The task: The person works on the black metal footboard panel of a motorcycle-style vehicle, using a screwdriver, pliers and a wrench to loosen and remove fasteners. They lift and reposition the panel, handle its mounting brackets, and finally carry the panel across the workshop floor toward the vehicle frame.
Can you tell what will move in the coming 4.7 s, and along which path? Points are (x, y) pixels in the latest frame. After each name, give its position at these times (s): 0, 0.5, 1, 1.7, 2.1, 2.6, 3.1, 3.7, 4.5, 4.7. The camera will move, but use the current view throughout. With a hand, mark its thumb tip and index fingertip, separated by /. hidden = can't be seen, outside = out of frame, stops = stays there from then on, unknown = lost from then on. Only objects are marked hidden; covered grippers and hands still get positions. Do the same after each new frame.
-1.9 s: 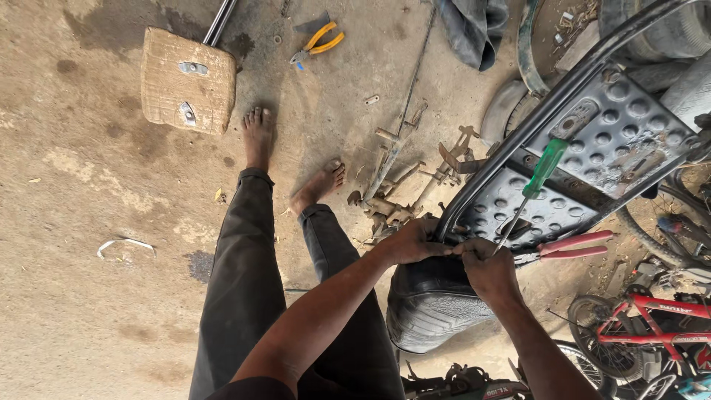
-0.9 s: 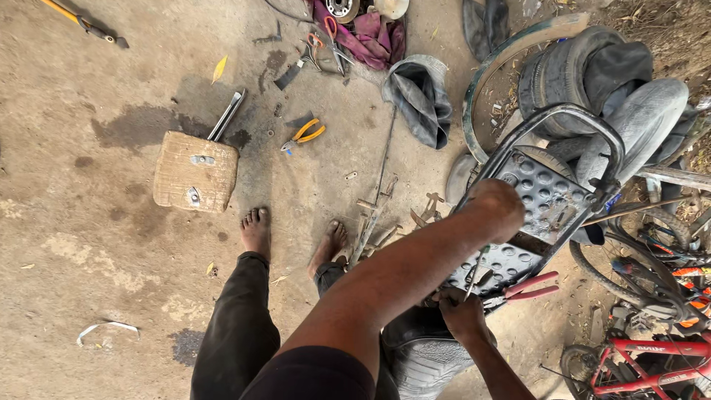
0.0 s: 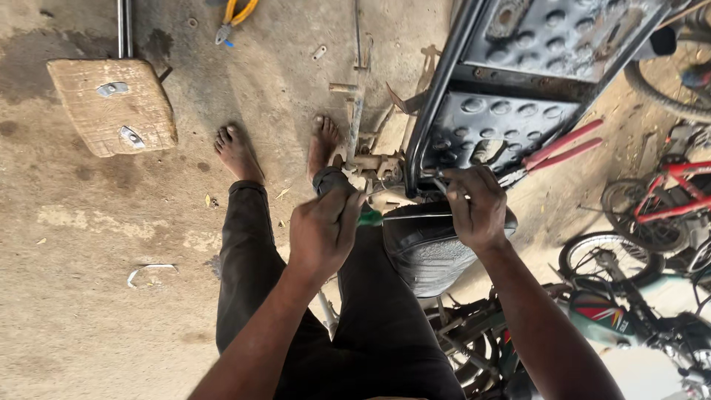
green-handled screwdriver: (387, 218) (404, 285) (430, 279) (415, 276) (418, 278) (410, 282) (463, 267) (512, 235) (511, 132) (436, 146)
tubular steel socket wrench: (441, 186) (449, 196) (437, 179) (405, 200) (412, 200) hidden hidden hidden hidden hidden
left hand: (363, 199)/(348, 218) (395, 316)/(378, 304) (450, 304)/(438, 312) (434, 308)/(408, 311) (438, 293)/(414, 293) (453, 217)/(447, 202) (470, 243)/(450, 238) (474, 227)/(474, 222) (503, 217)/(469, 170) (440, 221)/(425, 177)
right hand: (448, 186)/(446, 172) (438, 188)/(441, 183) (435, 181)/(444, 173) (425, 313)/(402, 325) (426, 307)/(408, 311) (425, 303)/(408, 312) (491, 270)/(478, 281) (560, 219)/(540, 237) (467, 102)/(480, 108) (391, 125)/(420, 134)

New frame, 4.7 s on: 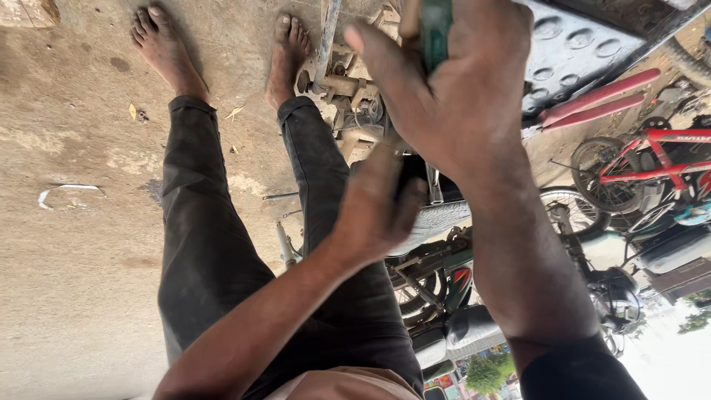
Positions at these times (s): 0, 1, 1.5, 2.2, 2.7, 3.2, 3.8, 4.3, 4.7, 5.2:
green-handled screwdriver: (435, 69) (470, 123) (366, 212) (455, 232) (447, 235) (448, 217) (434, 231) (440, 232) (502, 203) (572, 91)
tubular steel socket wrench: hidden hidden (445, 146) (452, 140) (439, 134) (450, 157) (416, 140) (425, 146) (428, 146) (431, 135)
left hand: (424, 177)/(415, 114) outside/(519, 5) (366, 215)/(325, 227) (471, 259)/(462, 270) (479, 245)/(472, 259) (412, 277)/(405, 273) (478, 154)/(486, 129) (483, 196)/(465, 188) (487, 199)/(477, 192) (513, 147)/(498, 144)
right hand: (377, 14)/(422, 39) (434, 123)/(448, 132) (489, 132)/(465, 132) (428, 149)/(435, 116) (448, 122)/(458, 116) (450, 172)/(452, 162) (455, 242)/(456, 238) (466, 238)/(445, 234) (552, 194)/(521, 200) outside/(606, 36)

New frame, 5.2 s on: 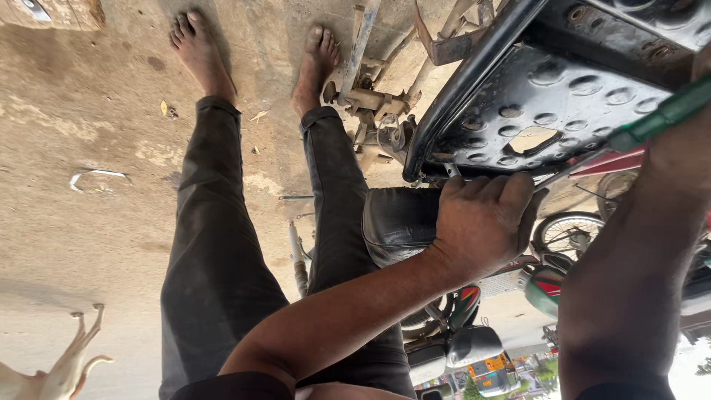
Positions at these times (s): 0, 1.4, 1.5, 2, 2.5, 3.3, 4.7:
green-handled screwdriver: (609, 147) hidden hidden (405, 267) (452, 258) (444, 283) (584, 139)
tubular steel socket wrench: (453, 172) (481, 207) (480, 204) (472, 187) (480, 186) hidden (453, 180)
left hand: (539, 196)/(523, 191) (527, 73)/(514, 72) (464, 135)/(454, 131) (394, 292)/(380, 291) (467, 289)/(465, 294) (532, 237)/(537, 214) (468, 219)/(462, 181)
right hand: (673, 39)/(653, 94) (554, 184)/(526, 181) (543, 179)/(527, 171) (512, 159)/(504, 166) (507, 157)/(505, 153) (459, 203)/(489, 192) (654, 41)/(686, 32)

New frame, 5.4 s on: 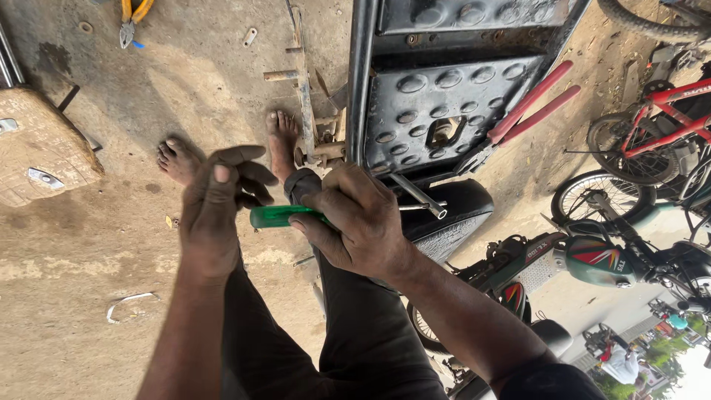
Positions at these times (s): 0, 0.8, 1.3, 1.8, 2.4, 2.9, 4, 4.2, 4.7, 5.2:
green-handled screwdriver: (328, 213) (411, 277) (442, 258) (447, 261) (455, 254) (516, 164) (390, 236) (362, 252) (322, 198) (386, 284)
tubular steel socket wrench: (418, 194) (411, 181) (410, 198) (420, 193) (434, 193) (426, 193) (421, 200) (420, 201) (410, 199) (404, 186)
left hand: (242, 169)/(265, 159) (430, 301)/(412, 309) (465, 272)/(460, 294) (465, 292)/(437, 308) (398, 188)/(386, 173) (389, 178)/(383, 174) (387, 176)/(381, 167) (386, 177)/(384, 165) (384, 181)/(382, 168) (387, 181)/(385, 173)
right hand: (288, 223)/(306, 205) (423, 152)/(412, 144) (486, 241)/(487, 249) (450, 291)/(445, 276) (466, 275)/(448, 270) (556, 141)/(558, 131) (304, 213)/(287, 196) (258, 310)/(267, 278) (454, 230)/(437, 212) (442, 187)/(420, 202)

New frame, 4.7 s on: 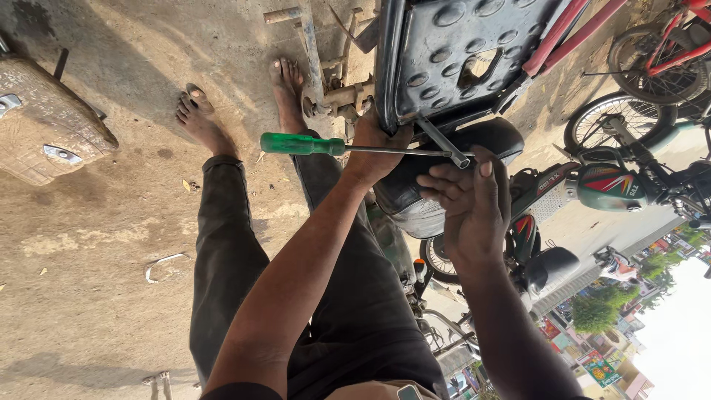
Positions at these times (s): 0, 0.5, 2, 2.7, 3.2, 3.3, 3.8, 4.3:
green-handled screwdriver: (350, 148) (424, 227) (379, 211) (392, 226) (517, 122) (507, 91) (454, 116) (503, 108)
left hand: (409, 124)/(405, 110) (412, 123)/(409, 115) (411, 122)/(408, 106) (408, 122)/(406, 111) (378, 131)/(377, 101) (364, 133)/(365, 113) (330, 133)/(336, 119) (331, 148)/(333, 131)
right hand: (490, 169)/(470, 152) (479, 126)/(455, 143) (463, 130)/(442, 120) (451, 137)/(438, 126) (418, 158)/(418, 161) (418, 167)/(423, 168) (389, 190)/(401, 147) (468, 133)/(470, 115)

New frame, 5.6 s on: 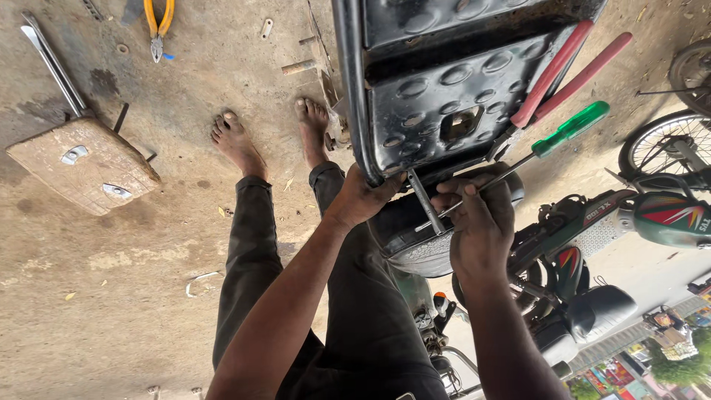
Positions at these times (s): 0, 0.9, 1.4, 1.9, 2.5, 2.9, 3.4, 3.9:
green-handled screwdriver: (529, 158) (382, 256) (398, 266) (427, 180) (309, 172) (371, 168) (361, 181) (362, 145)
tubular steel socket wrench: (425, 202) (427, 189) (442, 192) hidden hidden hidden hidden hidden
small silver spanner: hidden (333, 204) (341, 208) (346, 206) (324, 212) (324, 215) (313, 215) (326, 206)
left hand: (403, 176)/(404, 167) (382, 180)/(391, 169) (389, 171)/(388, 162) (386, 174)/(388, 164) (345, 165)/(346, 162) (363, 171)/(362, 166) (346, 163)/(339, 151) (358, 172)/(359, 159)
right hand: (473, 185)/(474, 181) (421, 192)/(425, 178) (435, 192)/(434, 172) (424, 186)/(424, 174) (403, 191)/(398, 177) (384, 184)/(378, 170) (395, 194)/(390, 186) (413, 192)/(404, 186)

